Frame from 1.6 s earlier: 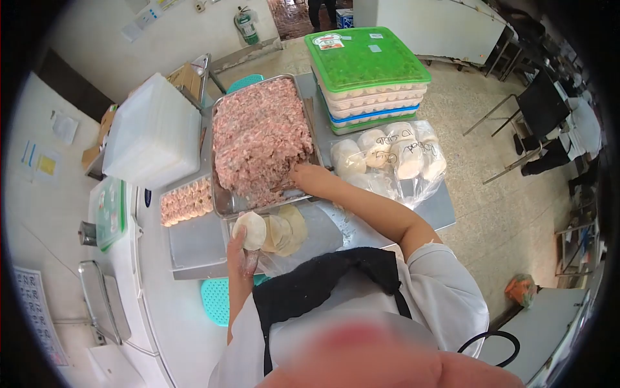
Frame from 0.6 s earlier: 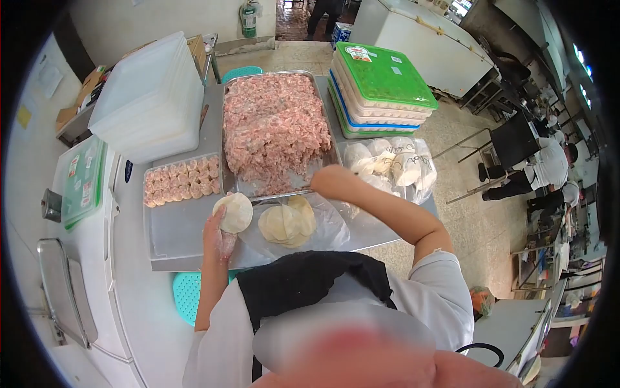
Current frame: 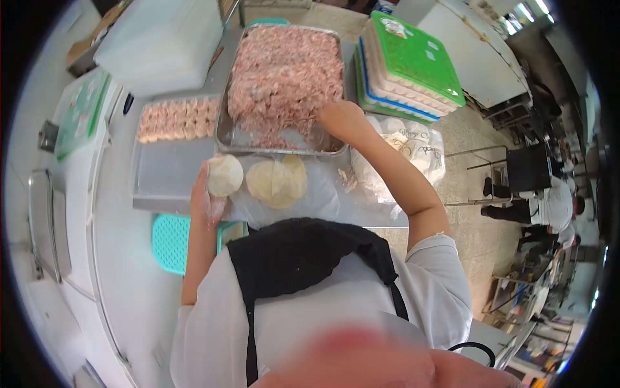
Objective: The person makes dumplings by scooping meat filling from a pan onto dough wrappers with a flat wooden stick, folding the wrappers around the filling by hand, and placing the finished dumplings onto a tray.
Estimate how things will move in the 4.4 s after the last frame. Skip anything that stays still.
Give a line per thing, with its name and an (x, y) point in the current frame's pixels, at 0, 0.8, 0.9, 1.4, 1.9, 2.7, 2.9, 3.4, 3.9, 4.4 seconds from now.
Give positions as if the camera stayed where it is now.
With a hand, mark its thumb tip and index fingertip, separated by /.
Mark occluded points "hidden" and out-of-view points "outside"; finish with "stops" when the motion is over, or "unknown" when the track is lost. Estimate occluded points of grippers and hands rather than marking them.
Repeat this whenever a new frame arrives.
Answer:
flat wooden stick: (304, 119) (282, 135) (277, 140) (265, 116) (279, 114) (312, 124) (312, 120) (330, 122) (318, 112) (319, 125)
round dumpling wrapper: (224, 176) (216, 173) (217, 167) (236, 120) (249, 112) (275, 116) (285, 114) (302, 117) (275, 114) (285, 125)
left hand: (204, 162)/(218, 153) (203, 163)/(212, 157) (203, 158)/(212, 152) (216, 108)/(234, 101) (223, 91)/(252, 84) (257, 91)/(274, 85) (276, 85)/(287, 72) (324, 124)/(324, 104) (279, 117)/(268, 100) (303, 132)/(292, 112)
right hand: (326, 116)/(329, 119) (294, 128)/(303, 131) (281, 136)/(293, 136) (275, 118)/(276, 129) (305, 131)/(306, 119) (330, 139)/(330, 132) (332, 135)/(330, 125) (355, 134)/(341, 122) (344, 119)/(341, 115) (351, 134)/(348, 122)

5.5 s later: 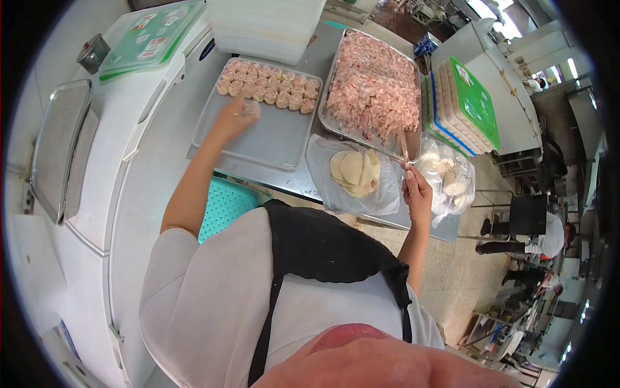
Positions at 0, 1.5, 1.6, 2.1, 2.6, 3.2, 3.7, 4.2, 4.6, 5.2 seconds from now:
flat wooden stick: (404, 150) (397, 154) (399, 154) (401, 152) (389, 147) (389, 145) (389, 142) (372, 139) (372, 137) (395, 133)
round dumpling wrapper: (250, 110) (304, 117) stops
round dumpling wrapper: hidden hidden hidden hidden hidden (354, 160) (382, 150) (366, 156) (365, 141) (337, 125)
left hand: (257, 116)/(250, 91) (382, 189)/(387, 186) (388, 189)/(392, 185) (396, 138)/(397, 130) (371, 179)/(377, 171) (371, 177)/(374, 171) (372, 134)/(379, 137) (361, 137)/(364, 137) (367, 134)/(370, 127) (341, 116)/(339, 111)
right hand: (408, 170)/(404, 162) (414, 154)/(412, 155) (414, 154)/(412, 155) (415, 156)/(414, 158) (409, 148)/(408, 149) (407, 147)/(410, 150) (407, 142)/(410, 145) (384, 140)/(384, 144) (382, 138)/(386, 140) (402, 132)/(410, 136)

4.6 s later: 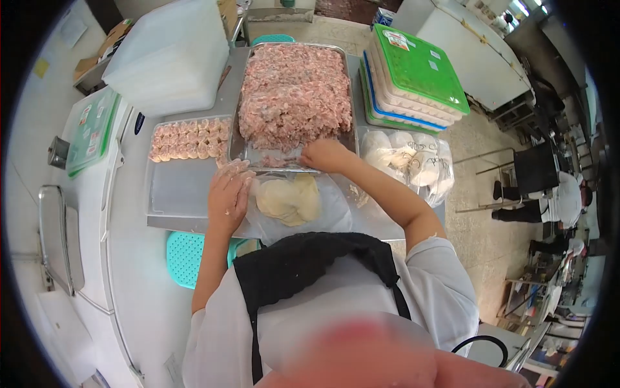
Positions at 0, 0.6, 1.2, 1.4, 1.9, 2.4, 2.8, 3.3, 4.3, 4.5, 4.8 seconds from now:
flat wooden stick: (293, 159) (311, 148) (291, 153) (285, 153) (283, 157) (286, 159) (256, 164) (272, 152) (328, 144) (326, 147) (325, 136)
round dumpling wrapper: (248, 184) (214, 179) (193, 181) (187, 192) (196, 205) (189, 206) (184, 196) (245, 141) (302, 140) (305, 146) (299, 135)
left hand: (248, 176)/(250, 167) (216, 168)/(217, 163) (175, 168)/(187, 161) (172, 182)/(180, 170) (173, 197)/(183, 184) (168, 199)/(177, 186) (168, 188)/(175, 176) (217, 122)/(244, 112) (320, 150)/(312, 113) (320, 155)/(309, 131) (312, 146)/(299, 129)
right hand: (303, 156)/(313, 155) (316, 145)/(330, 144) (302, 153)/(313, 150) (301, 146)/(312, 144) (298, 146)/(308, 143) (304, 151)/(313, 151) (276, 165)/(282, 164) (283, 158)/(284, 156) (356, 153)/(349, 146) (354, 147)/(343, 137) (350, 140)/(344, 132)

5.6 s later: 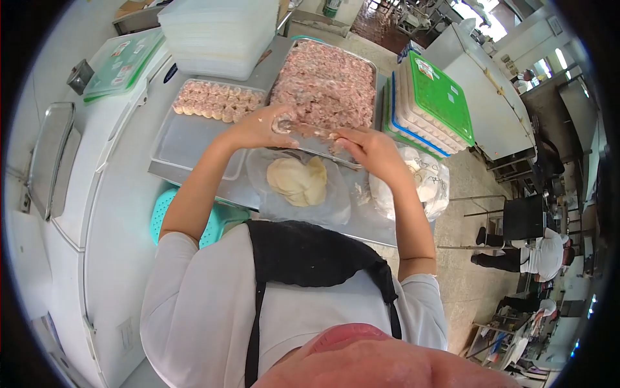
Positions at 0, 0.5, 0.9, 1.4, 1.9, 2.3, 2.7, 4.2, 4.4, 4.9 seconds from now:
flat wooden stick: (312, 131) (275, 140) (330, 163) (333, 153) (307, 130) (303, 141) (331, 138) hidden hidden (305, 132)
round dumpling wrapper: (283, 124) (208, 125) (228, 128) (231, 127) stops
round dumpling wrapper: hidden hidden hidden hidden (285, 172) (285, 172) (299, 178) (265, 136) (252, 134) (243, 116)
left hand: (294, 142)/(294, 115) (210, 135)/(208, 116) (228, 131)/(225, 109) (240, 137)/(241, 116) (302, 186)/(304, 169) (311, 181)/(312, 169) (320, 173)/(321, 164) (260, 131)/(265, 125) (249, 131)/(251, 125) (236, 108)/(245, 98)
right hand: (343, 141)/(342, 130) (292, 153)/(296, 143) (339, 188)/(339, 184) (352, 161)/(356, 166) (313, 129)/(317, 130) (315, 142)/(319, 144) (336, 130)/(339, 136) (311, 124)/(317, 128) (301, 128)/(308, 130) (312, 130)/(319, 137)

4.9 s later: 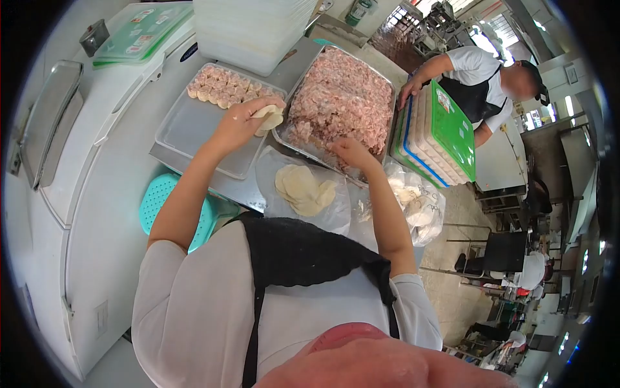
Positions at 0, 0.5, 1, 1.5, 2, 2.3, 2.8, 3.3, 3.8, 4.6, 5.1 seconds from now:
flat wooden stick: (323, 144) (316, 138) (318, 139) (293, 127) (313, 137) (333, 132) (366, 150) (382, 151) (377, 162) (346, 175) (334, 171)
round dumpling wrapper: (268, 117) (258, 117) (290, 125) (284, 111) (290, 119) (303, 117) (340, 132) (343, 144) (296, 132) (238, 121) (238, 121)
left hand: (268, 109)/(278, 100) (254, 100)/(260, 101) (265, 95)/(294, 104) (265, 83)/(285, 91) (295, 132)/(302, 114) (312, 128)/(309, 113) (350, 145)/(355, 121) (352, 157)/(350, 131) (312, 148)/(303, 126) (240, 124)/(241, 94) (192, 129)/(197, 121)
right hand: (330, 143)/(335, 151) (328, 141)/(328, 153) (337, 152)/(338, 144) (319, 145)/(324, 131) (330, 151)/(330, 139) (356, 148)/(358, 138) (381, 166)/(378, 156) (398, 167)/(395, 158) (389, 176)/(385, 168) (346, 201)/(344, 192) (327, 190)/(332, 178)

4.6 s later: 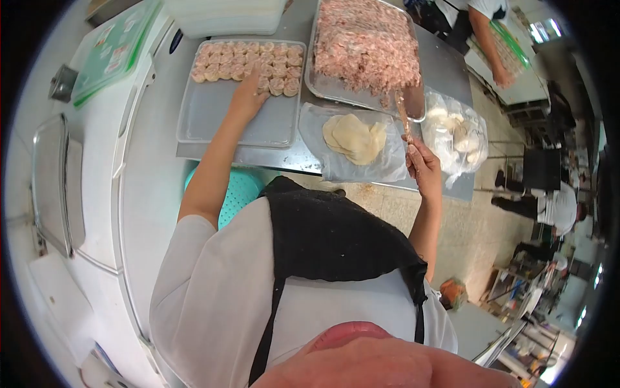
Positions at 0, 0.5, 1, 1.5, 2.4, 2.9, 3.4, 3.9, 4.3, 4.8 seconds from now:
flat wooden stick: (403, 116) (392, 115) (378, 123) (386, 150) (435, 246) (412, 209) (404, 154) (405, 108) (416, 81) (407, 80)
round dumpling wrapper: hidden hidden hidden hidden hidden (369, 147) (368, 137) (385, 91) (376, 81) (278, 78)
left hand: (266, 89)/(256, 59) (215, 114)/(218, 104) (225, 115)/(220, 105) (206, 143)/(203, 136) (261, 225)/(252, 224) (380, 154)/(384, 145) (391, 144)/(387, 138) (387, 83)/(383, 76) (376, 69)/(370, 66) (275, 65)/(276, 61)
right hand: (410, 144)/(404, 134) (391, 137)/(389, 123) (389, 152)/(383, 141) (400, 181)/(395, 169) (437, 263)/(433, 254) (424, 229)/(419, 219) (419, 172)/(412, 164) (426, 124)/(415, 117) (424, 97)/(419, 88) (428, 99)/(424, 92)

